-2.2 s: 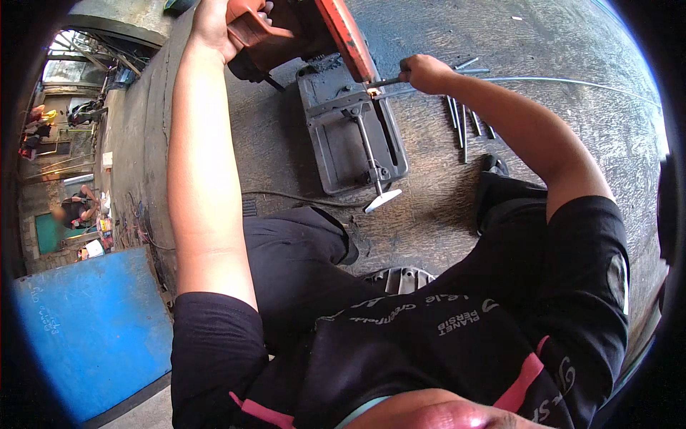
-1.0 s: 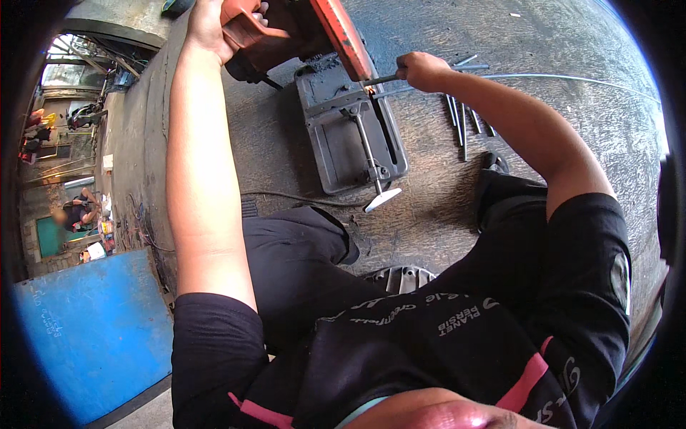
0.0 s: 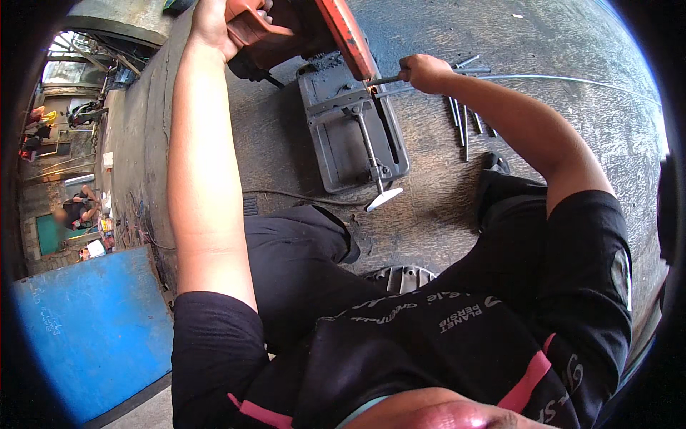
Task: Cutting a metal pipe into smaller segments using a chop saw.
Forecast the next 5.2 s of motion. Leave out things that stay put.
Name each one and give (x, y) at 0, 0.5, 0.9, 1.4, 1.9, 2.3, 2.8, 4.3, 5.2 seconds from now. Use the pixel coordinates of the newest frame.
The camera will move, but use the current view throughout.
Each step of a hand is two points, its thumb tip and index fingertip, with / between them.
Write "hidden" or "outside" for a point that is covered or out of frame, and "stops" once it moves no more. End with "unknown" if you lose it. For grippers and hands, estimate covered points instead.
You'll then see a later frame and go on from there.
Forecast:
short grey metal pipe: (428, 75) (427, 72) (437, 73) (441, 11) (292, 76) (297, 85) (296, 93) (326, 106) (343, 40)
orange chop saw with grey base: (320, 66) (318, 67) (320, 68) (296, 116) stops
left hand: outside outside outside outside (212, 1)/outside (253, 16)/(276, 19) (235, 8)/outside (228, 0)/outside outside
right hand: (400, 76)/(405, 71) (400, 74)/(405, 72) (414, 75)/(419, 73) outside/(419, 8) outside/(274, 39) (316, 110)/(316, 125) (312, 163)/(312, 148) (329, 95)/(265, 56) (321, 63)/(356, 44)

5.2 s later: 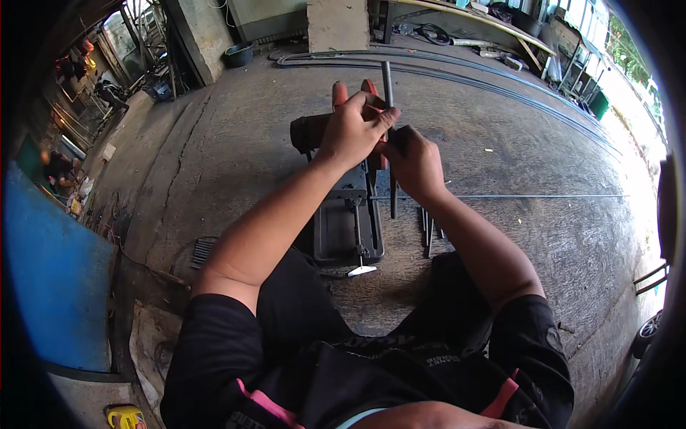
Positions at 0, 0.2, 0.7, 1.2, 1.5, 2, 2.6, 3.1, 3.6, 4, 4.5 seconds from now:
short grey metal pipe: (391, 139) (384, 141) (402, 147) (406, 215) (391, 220) (389, 223) stops
orange chop saw with grey base: (344, 176) (344, 176) (344, 176) (353, 162) stops
left hand: (393, 111)/(384, 114) (381, 111)/(374, 109) (374, 101)/(369, 99) (339, 81)/(343, 89) (338, 78)/(344, 91) (340, 84)/(346, 93) stops
right hand: (379, 146)/(393, 144) (371, 150)/(387, 143) (398, 148)/(393, 147) (400, 205)/(397, 214) (385, 208)/(382, 215) (384, 208)/(381, 220) (382, 212)/(380, 222) (380, 214)/(381, 223) (378, 219)/(379, 223) (385, 214)/(381, 213) (381, 216)/(377, 218)

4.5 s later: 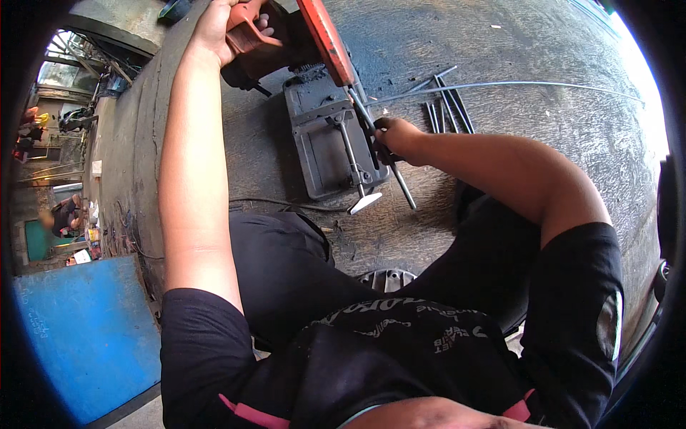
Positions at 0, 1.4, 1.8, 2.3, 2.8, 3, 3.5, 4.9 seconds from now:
short grey metal pipe: (384, 146) (385, 142) (387, 143) (386, 142) (387, 141) (388, 144) (395, 144) (401, 124)
right hand: (374, 133)/(369, 135) (374, 136)/(374, 132) (374, 139)/(378, 130) (374, 136)/(375, 132) (379, 131)/(372, 130) (375, 133)/(374, 131) (378, 138)/(383, 126) (386, 117)/(383, 113)

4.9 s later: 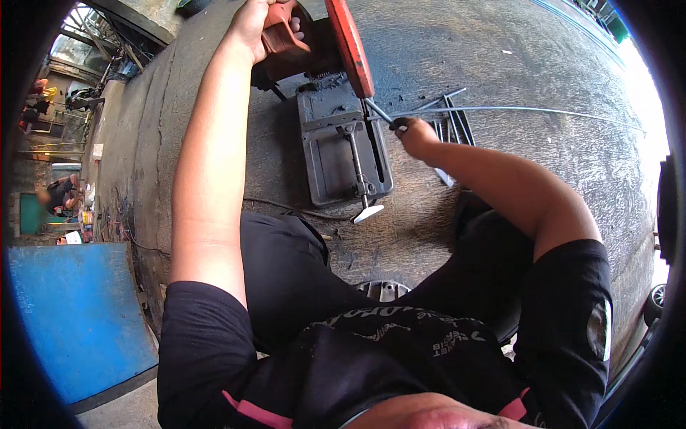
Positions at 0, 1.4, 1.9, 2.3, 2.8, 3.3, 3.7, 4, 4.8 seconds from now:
short grey metal pipe: (411, 140) (426, 99) (426, 100) (424, 99) (425, 99) (426, 109) (423, 101) (425, 94) (426, 95)
right hand: (397, 132)/(394, 128) (408, 101)/(406, 101) (406, 101)/(405, 102) (408, 101)/(405, 102) (410, 101)/(407, 102) (411, 108)/(414, 115) (406, 102)/(408, 105) (408, 98)/(407, 99) (408, 99)/(407, 99)

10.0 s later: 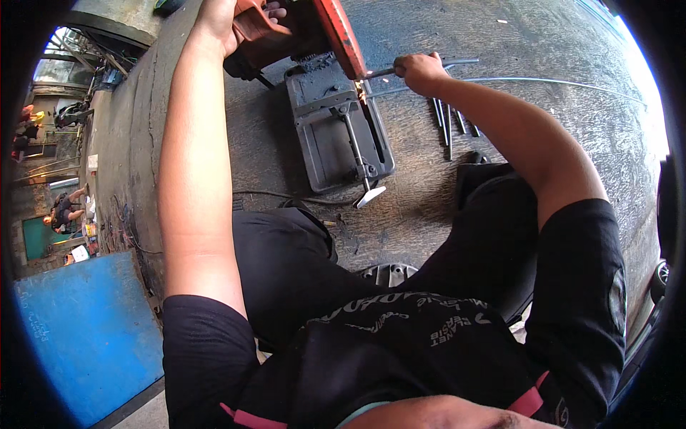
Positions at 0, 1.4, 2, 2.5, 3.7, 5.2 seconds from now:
short grey metal pipe: (419, 68) (418, 67) (418, 70) (419, 69) (418, 69) outside
orange chop saw with grey base: (313, 68) (310, 68) (313, 67) (314, 67) (313, 67) (269, 80)
right hand: (400, 71)/(400, 73) (399, 69)/(398, 70) (399, 72)/(400, 74) (400, 72)/(401, 74) (400, 73)/(400, 75) outside

